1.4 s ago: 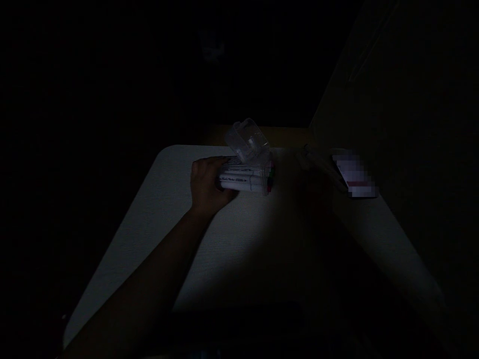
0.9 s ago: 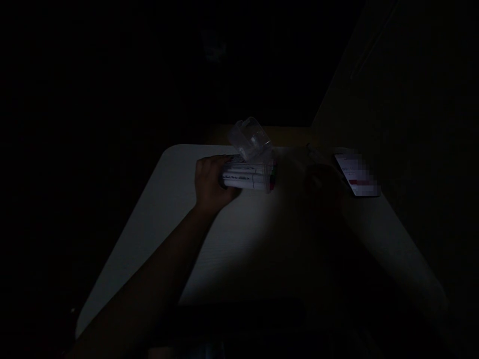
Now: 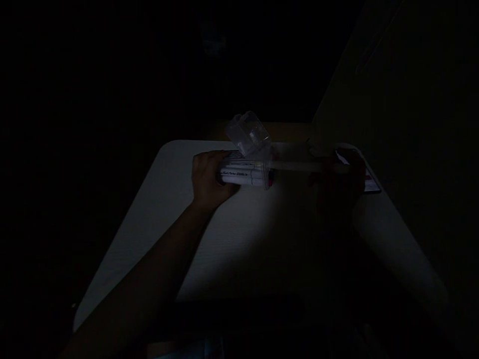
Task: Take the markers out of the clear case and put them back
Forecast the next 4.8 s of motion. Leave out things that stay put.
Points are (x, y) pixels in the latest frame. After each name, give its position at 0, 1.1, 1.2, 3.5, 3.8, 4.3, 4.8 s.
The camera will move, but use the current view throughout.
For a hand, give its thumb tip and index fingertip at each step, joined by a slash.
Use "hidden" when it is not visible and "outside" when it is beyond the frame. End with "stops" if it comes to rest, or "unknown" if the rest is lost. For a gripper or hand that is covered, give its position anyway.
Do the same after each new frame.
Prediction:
white marker with yellow cap: (308, 167) (277, 163) (272, 163) (269, 165) hidden hidden hidden
white marker with light blue cap: hidden hidden hidden hidden (316, 165) (308, 168) (281, 169)
right hand: (325, 162)/(338, 152) (303, 171)/(301, 153) (297, 175)/(296, 153) unknown

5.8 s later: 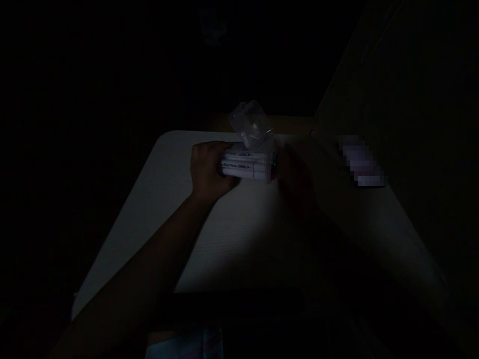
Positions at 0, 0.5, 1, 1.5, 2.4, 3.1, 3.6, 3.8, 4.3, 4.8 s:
white marker with purple cap: (325, 148) (325, 148) (324, 149) (311, 153) (316, 154) (315, 154) (317, 151) (304, 155) (293, 155) (258, 153)
right hand: (279, 180)/(280, 147) (311, 170)/(310, 166) (318, 167)/(325, 155) (317, 169)/(316, 159) (341, 145)/(347, 137) (359, 143)/(356, 134) (366, 145)/(360, 131) (345, 147)/(344, 140) (329, 154)/(329, 138) (281, 174)/(287, 141)

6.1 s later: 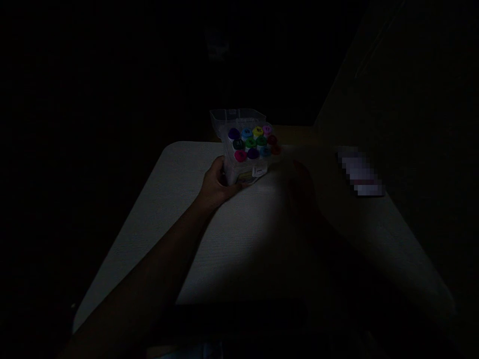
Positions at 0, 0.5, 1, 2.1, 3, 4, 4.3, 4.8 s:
left hand: (247, 185)/(236, 159) (253, 194)/(247, 171) (251, 196)/(246, 173) (251, 196)/(248, 170) (246, 191)/(247, 169) (251, 196)/(246, 171) stops
right hand: (287, 178)/(292, 160) (283, 126)/(266, 132) (263, 97)/(256, 83) (233, 167)/(231, 135) (243, 153)/(231, 130) (250, 162)/(243, 126) (244, 157)/(233, 128) (245, 153)/(235, 126)

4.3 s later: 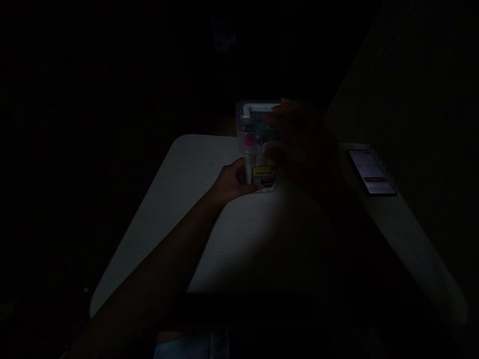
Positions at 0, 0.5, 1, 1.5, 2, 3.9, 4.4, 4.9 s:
left hand: (264, 190)/(257, 168) (265, 189)/(260, 166) (264, 190)/(258, 167) (247, 177)/(248, 153) (238, 170)/(230, 156) (239, 170)/(229, 156) unknown

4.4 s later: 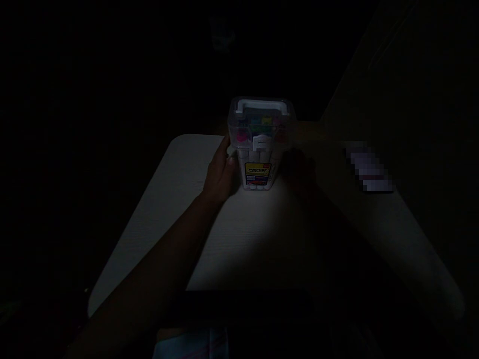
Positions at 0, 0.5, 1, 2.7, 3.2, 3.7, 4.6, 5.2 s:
clear plastic marker case: (259, 147) (261, 147) (260, 146) (265, 154) (271, 160) (268, 156) (263, 154) (260, 150)
white marker with yellow cap: (266, 121) (268, 122) (267, 120) (274, 131) (282, 142) (279, 136) hidden hidden
white marker with light blue cap: hidden hidden hidden (260, 132) (266, 143) (264, 138) hidden hidden
white marker with purple cap: hidden hidden hidden (247, 130) (252, 142) (249, 137) (252, 120) (263, 130)
right hand: (282, 162)/(283, 150) (299, 145)/(299, 124) (270, 153)/(258, 130) (277, 117)/(284, 99) (306, 93)/(295, 118) (295, 119)/(293, 141) (264, 140)/(252, 136) (293, 134)/(286, 129)

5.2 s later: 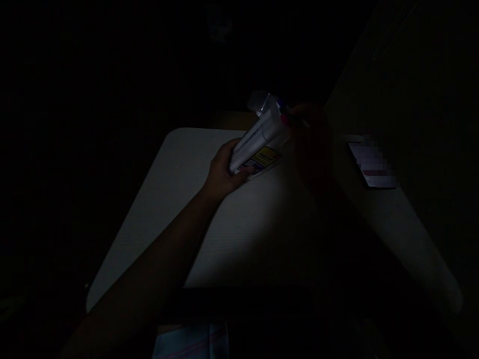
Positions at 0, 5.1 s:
clear plastic marker case: (260, 144) (250, 157)
white marker with purple cap: (262, 122) (307, 152)
left hand: (254, 171)/(243, 140) (215, 146)/(216, 145)
right hand: (295, 124)/(287, 119) (311, 161)/(314, 158)

